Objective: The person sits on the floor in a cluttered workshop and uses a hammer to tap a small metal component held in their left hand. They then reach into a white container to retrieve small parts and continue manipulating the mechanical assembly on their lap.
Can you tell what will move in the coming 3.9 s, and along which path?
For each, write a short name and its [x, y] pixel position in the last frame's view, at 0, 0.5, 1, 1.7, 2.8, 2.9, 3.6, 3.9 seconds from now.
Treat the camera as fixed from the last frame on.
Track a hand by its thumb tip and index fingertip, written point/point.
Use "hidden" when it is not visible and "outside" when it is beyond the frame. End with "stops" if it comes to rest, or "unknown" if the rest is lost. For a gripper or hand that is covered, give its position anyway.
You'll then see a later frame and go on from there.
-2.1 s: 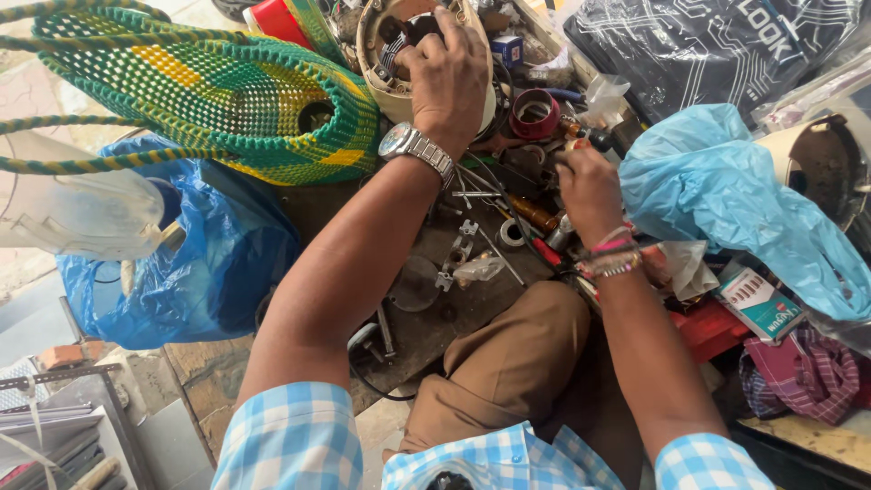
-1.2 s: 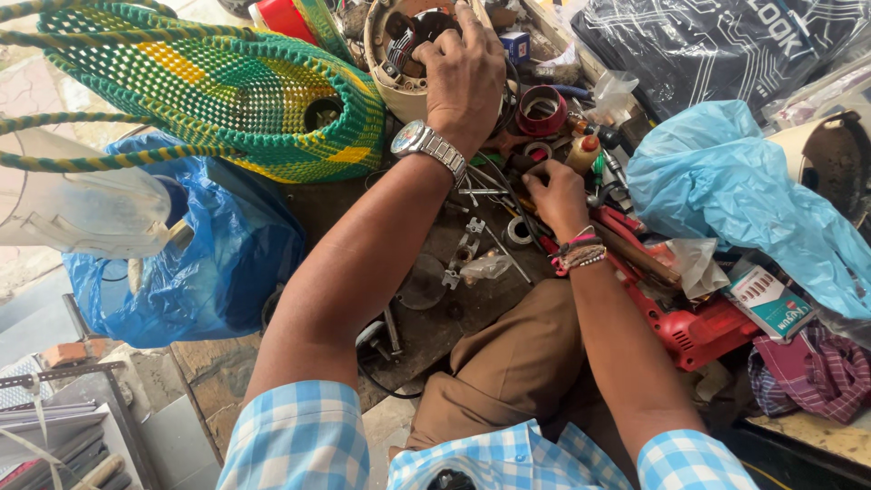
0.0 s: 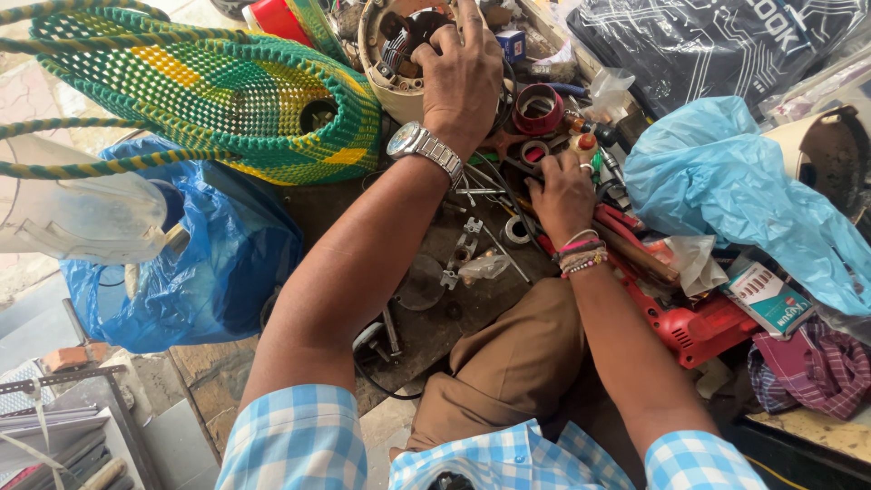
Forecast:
small piece of brown sandpaper: [527, 167] [526, 162] [545, 164] [541, 192] [489, 232] stops
left hand: [474, 70]/[470, 19] [476, 73]/[474, 25] [475, 74]/[473, 29] [519, 87]/[506, 51] [448, 186]/[397, 152] [447, 185]/[400, 156] [434, 185]/[406, 157] [445, 210]/[426, 152]
right hand: [533, 180]/[543, 169] [548, 173]/[539, 160] [548, 161]/[554, 159] [555, 200]/[556, 201] [486, 230]/[487, 216] stops

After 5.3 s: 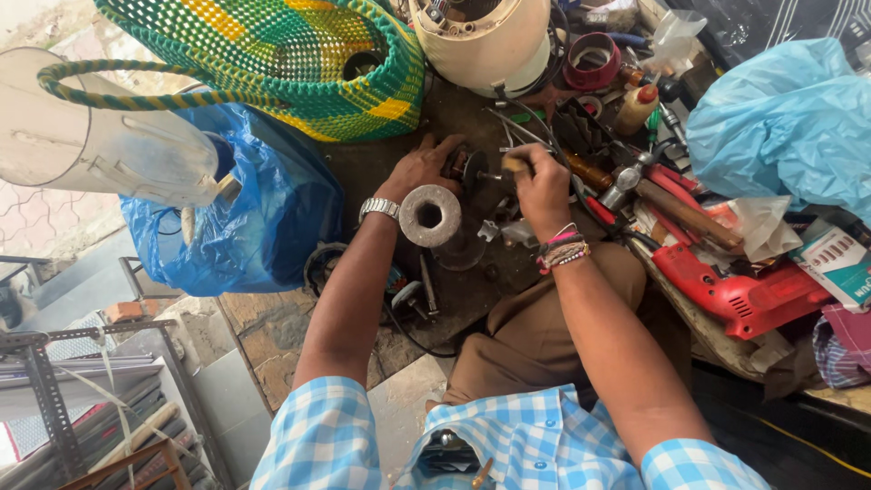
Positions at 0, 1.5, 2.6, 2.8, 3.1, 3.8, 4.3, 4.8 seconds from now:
small piece of brown sandpaper: [514, 163] [493, 188] [485, 189] [486, 188] [484, 186] [494, 190] [485, 190] [486, 182]
left hand: [453, 194]/[462, 136] [472, 198]/[462, 140] [472, 179]/[462, 141] stops
right hand: [514, 167]/[511, 156] [487, 185]/[491, 178] [486, 188]/[488, 183] stops

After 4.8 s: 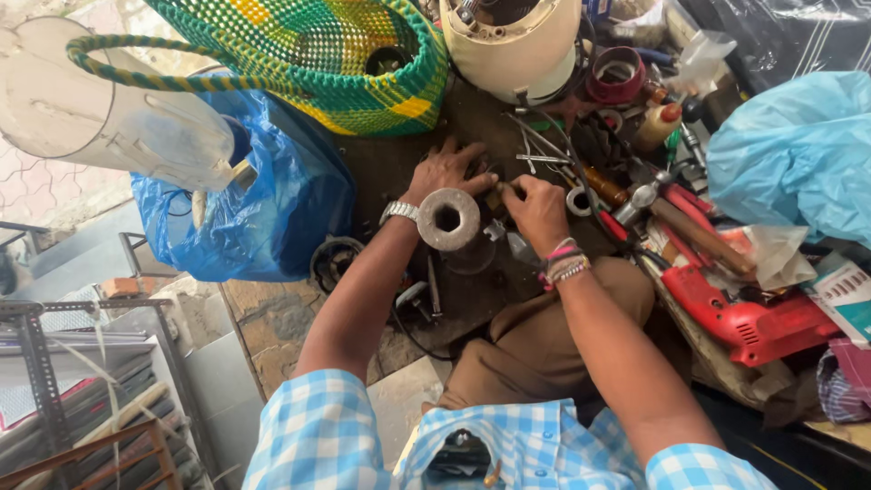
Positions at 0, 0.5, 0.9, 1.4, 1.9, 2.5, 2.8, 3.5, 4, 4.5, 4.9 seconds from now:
small piece of brown sandpaper: [505, 189] [495, 195] [497, 204] [499, 195] [506, 189] [516, 209] [532, 191] [527, 180] [525, 182] [534, 192] [527, 191]
right hand: [504, 194]/[509, 194] [499, 196]/[503, 190] [499, 197]/[503, 188] [497, 193]/[501, 186] [497, 185]/[504, 186] [513, 195]/[519, 193] [540, 189]/[534, 172] [524, 190]/[533, 168] [534, 192]/[536, 169] [537, 181]/[538, 176] [524, 189]/[525, 182]

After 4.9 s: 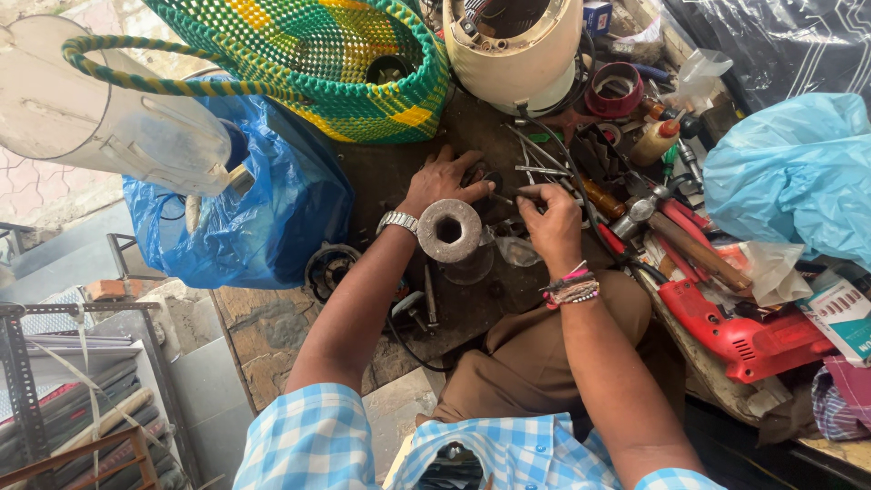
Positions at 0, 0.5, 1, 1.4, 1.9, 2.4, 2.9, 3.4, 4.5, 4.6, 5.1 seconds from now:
small piece of brown sandpaper: [525, 199] [508, 204] [496, 201] [497, 196] [491, 201] [498, 198] [497, 197] [494, 204] [494, 200] stops
right hand: [522, 196]/[524, 189] [504, 205]/[508, 198] [496, 199]/[501, 192] [493, 195]/[501, 193] [493, 202]/[497, 192] stops

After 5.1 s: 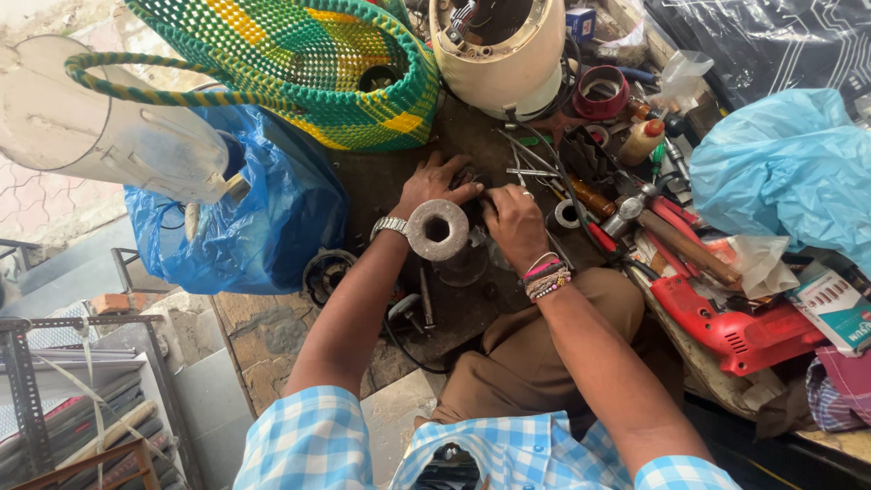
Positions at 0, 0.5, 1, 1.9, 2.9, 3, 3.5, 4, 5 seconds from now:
small piece of brown sandpaper: [486, 199] [487, 199] [486, 199] [490, 199] [486, 201] [486, 202] [485, 207] [503, 208] [488, 201]

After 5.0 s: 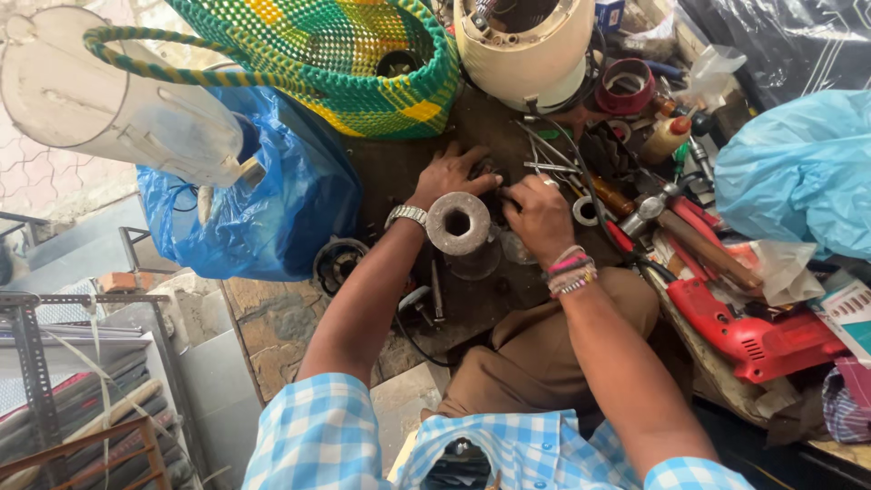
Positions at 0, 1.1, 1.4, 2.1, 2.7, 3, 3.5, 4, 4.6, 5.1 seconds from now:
small piece of brown sandpaper: [506, 195] [507, 190] [507, 190] hidden hidden hidden [522, 230] [506, 241] stops
small electric motor with shaft: [479, 169] [481, 163] [478, 163] [471, 168] [393, 193] [451, 227] [470, 223] stops
flanged metal pipe stand: [464, 237] [464, 237] [464, 237] [464, 237] [471, 180] [467, 113] stops
small clear plastic pouch: [517, 248] [517, 248] [517, 248] [517, 248] [534, 218] [535, 213] [536, 205] stops
silver metal motor bracket: hidden hidden hidden [510, 206] [497, 181] [513, 156] stops
left hand: [496, 184]/[485, 151] [494, 184]/[489, 159] [494, 183]/[483, 151] [481, 162]/[469, 139] [382, 166]/[382, 152] [466, 225]/[446, 194] [491, 225]/[472, 200] [492, 227]/[474, 200] stops
right hand: [508, 201]/[509, 194] [509, 199]/[510, 191] [507, 204]/[507, 196] [467, 317]/[466, 308] [474, 236]/[471, 226] [503, 196]/[504, 186] [518, 229]/[521, 222] [506, 244]/[506, 234] [502, 248]/[504, 238] [503, 250]/[502, 242]

